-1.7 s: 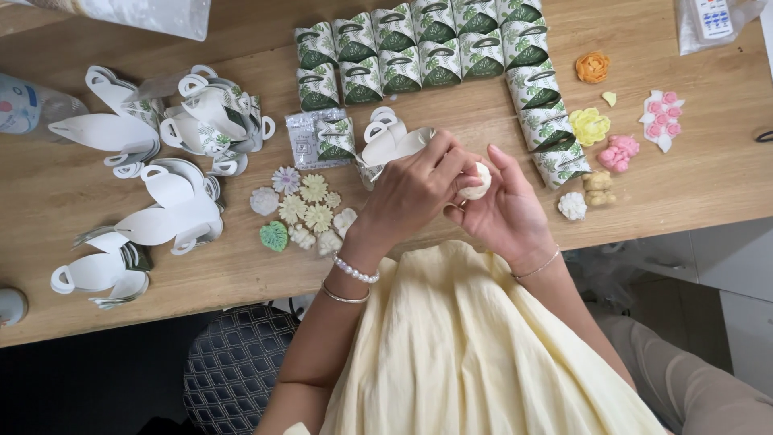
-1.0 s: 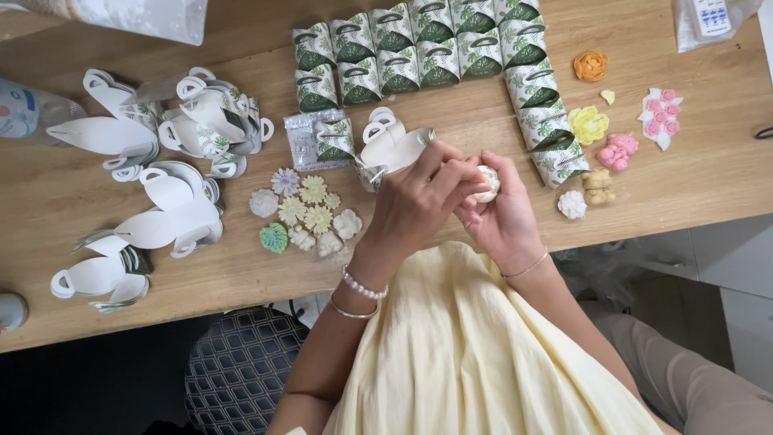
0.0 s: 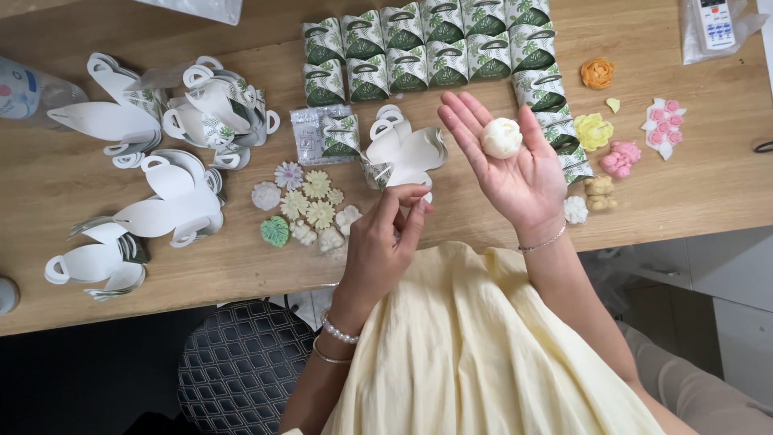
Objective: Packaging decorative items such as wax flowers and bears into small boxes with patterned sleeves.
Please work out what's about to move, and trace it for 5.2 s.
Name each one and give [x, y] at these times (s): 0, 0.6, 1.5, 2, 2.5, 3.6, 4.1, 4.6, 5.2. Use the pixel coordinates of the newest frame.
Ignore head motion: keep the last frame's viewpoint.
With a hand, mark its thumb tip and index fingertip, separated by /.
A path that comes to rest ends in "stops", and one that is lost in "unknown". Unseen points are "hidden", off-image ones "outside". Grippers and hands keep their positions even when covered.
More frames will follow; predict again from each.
small round cream wax flower: [501, 138] [498, 148] [398, 192] [328, 203] [326, 192] [336, 179] [333, 181] stops
printed clear plastic bag: hidden hidden hidden [306, 286] [306, 286] [306, 286] [319, 225] [416, 178] [455, 163]
left hand: [426, 206]/[420, 193] [489, 191]/[465, 138] [414, 207]/[381, 180] [335, 217]/[309, 199] [307, 245]/[283, 230] [296, 242]/[288, 231] [309, 179]/[307, 165] [413, 158]/[399, 140] [417, 134]/[424, 142]
right hand: [525, 106]/[462, 91] [537, 112]/[473, 93] [426, 157]/[377, 162] [351, 181]/[319, 190] [333, 183]/[323, 187] [336, 171]/[338, 168] [367, 160]/[346, 166] [444, 153]/[442, 148] [499, 139]/[496, 133]

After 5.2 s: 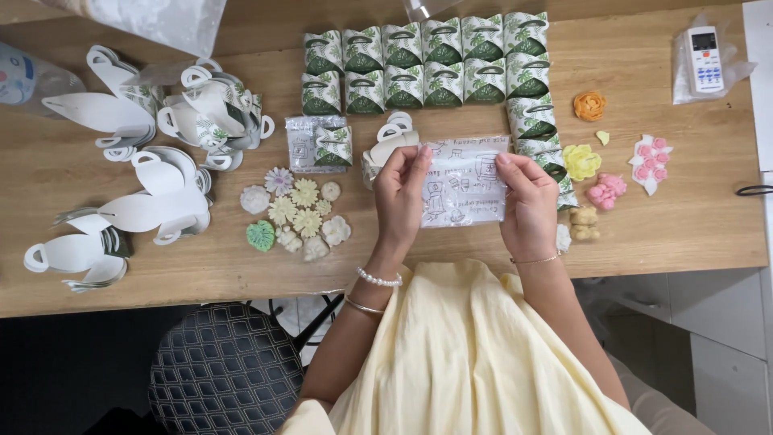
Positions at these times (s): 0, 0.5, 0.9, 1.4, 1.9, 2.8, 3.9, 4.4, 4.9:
printed clear plastic bag: [464, 182] [466, 165] [456, 170] [396, 216] [297, 168] [309, 160] [306, 138] stops
folded green leaf-pattern box: [333, 145] [333, 145] [333, 145] [333, 145] [335, 149] [320, 154] [332, 133] stops
stack of unfolded white box blanks: [391, 145] [391, 145] [391, 145] [391, 145] [391, 145] [391, 145] [391, 171] [483, 150] [483, 150]
green leaf-pattern gift box: [560, 193] [560, 193] [560, 193] [560, 193] [560, 193] [560, 193] [560, 193] [552, 178] [542, 194]
left hand: [426, 152]/[432, 159] [478, 175]/[468, 156] [463, 173]/[422, 127] [374, 185]/[375, 186] [271, 164]/[265, 151] [288, 155]/[284, 143] [377, 193]/[351, 149] [488, 215]/[493, 200] [527, 238]/[531, 168]
right hand: [505, 163]/[501, 157] [558, 134]/[559, 120] [494, 172]/[492, 167] [415, 185]/[413, 179] [322, 162]/[324, 125] [316, 171]/[302, 133] [417, 190]/[436, 152] [541, 195]/[593, 152] [531, 203]/[574, 176]

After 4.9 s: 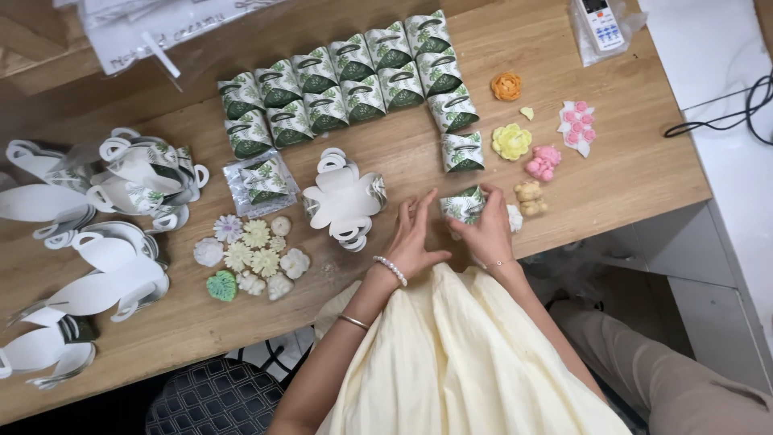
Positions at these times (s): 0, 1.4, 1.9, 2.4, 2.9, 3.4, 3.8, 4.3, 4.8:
green leaf-pattern gift box: [463, 204] [436, 221] [437, 215] [439, 215] [437, 216] [430, 220] [424, 217] [433, 218] [432, 232]
left hand: [447, 255]/[433, 188] [433, 240]/[417, 206] [430, 238]/[426, 216] [432, 236]/[425, 221] [431, 228]/[426, 220] [423, 233]/[412, 219] [422, 231]/[408, 222] [436, 255]/[399, 200] [432, 258]/[401, 205]
right hand: [450, 218]/[483, 184] [479, 194]/[480, 203] [467, 201]/[472, 196] [441, 218]/[443, 220] [437, 220]/[445, 218] [445, 227]/[450, 217] [437, 218]/[440, 201] [444, 231]/[446, 229] [424, 226]/[443, 203]

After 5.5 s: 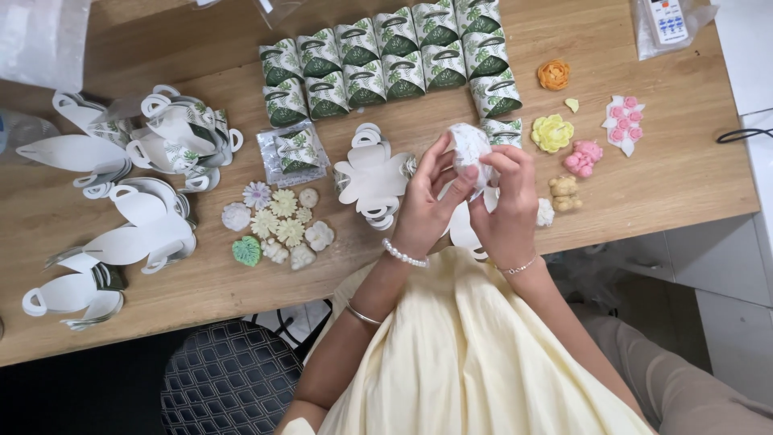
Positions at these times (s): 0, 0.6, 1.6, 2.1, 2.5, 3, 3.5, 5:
printed clear plastic bag: [470, 155] [438, 150] [444, 171] [454, 175] [464, 162] [485, 160] [479, 167] [471, 202]
large white wax rose: [469, 147] hidden hidden hidden hidden [470, 178] [466, 185] [448, 199]
left hand: [470, 174]/[452, 134] [429, 174]/[415, 138] [467, 193]/[454, 162] [461, 208]/[456, 174] [457, 205]/[473, 198] [418, 205]/[371, 125] [460, 202]/[452, 167] [453, 209]/[426, 134]
right hand: [473, 180]/[491, 158] [465, 163]/[475, 141] [476, 158]/[481, 148] [517, 134]/[512, 133] [506, 207]/[479, 166] [518, 146]/[489, 128] [517, 139]/[483, 125] [473, 207]/[443, 179]

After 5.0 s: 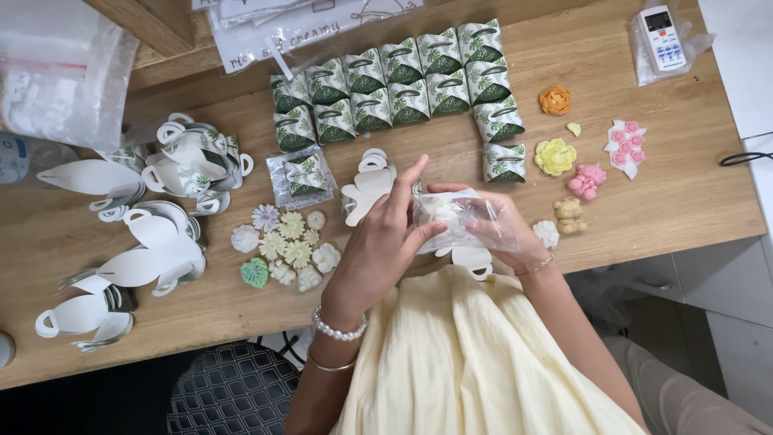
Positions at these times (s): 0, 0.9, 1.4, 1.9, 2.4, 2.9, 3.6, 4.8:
printed clear plastic bag: [464, 220] [380, 147] [385, 155] [388, 188] [390, 171] [398, 208] [388, 214] [271, 190]
large white wax rose: [441, 217] [466, 201] [426, 213] [446, 224] [450, 208] [446, 151] hidden hidden
left hand: [446, 227]/[418, 155] [371, 183]/[358, 171] [368, 189]/[364, 176] [367, 177]/[360, 150] [366, 161]/[324, 134] [393, 188]/[371, 157] [358, 187]/[359, 197] [248, 183]/[245, 173]
right hand: [466, 225]/[437, 197] [469, 191]/[466, 173] [422, 195]/[415, 195] [436, 215]/[433, 220] [457, 189]/[448, 191] [439, 160]/[436, 132] [423, 184]/[416, 189] [318, 187]/[305, 137]

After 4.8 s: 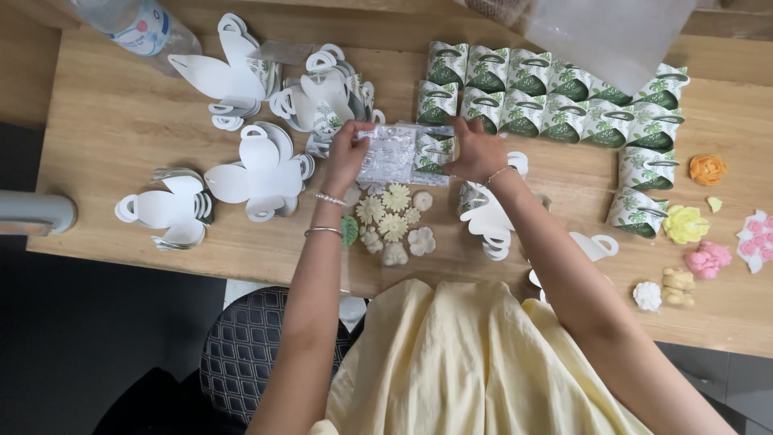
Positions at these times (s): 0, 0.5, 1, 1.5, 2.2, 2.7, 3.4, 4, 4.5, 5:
folded green leaf-pattern box: [435, 152] [463, 128] [434, 149] [445, 148] stops
printed clear plastic bag: [389, 155] [405, 150] [410, 157] [414, 146] stops
large white wax rose: hidden hidden hidden [489, 167] [672, 232] [694, 220] [689, 227] [672, 220] [673, 227] [650, 211]
left hand: [369, 139]/[370, 128] [383, 139]/[383, 126] [410, 142]/[403, 136] [438, 148]/[426, 133] [665, 263]/[685, 197] [701, 260]/[690, 198] [702, 267]/[726, 208] [670, 258]/[672, 194] [680, 259]/[697, 207] [655, 239]/[637, 190]
right hand: [443, 169]/[451, 116] [457, 157]/[480, 112] [434, 174]/[446, 132] [492, 127]/[479, 137] [755, 224]/[665, 189] outside/[707, 201] [728, 230]/[681, 206] [744, 244]/[673, 211] [713, 223]/[652, 210] [708, 230]/[665, 200]

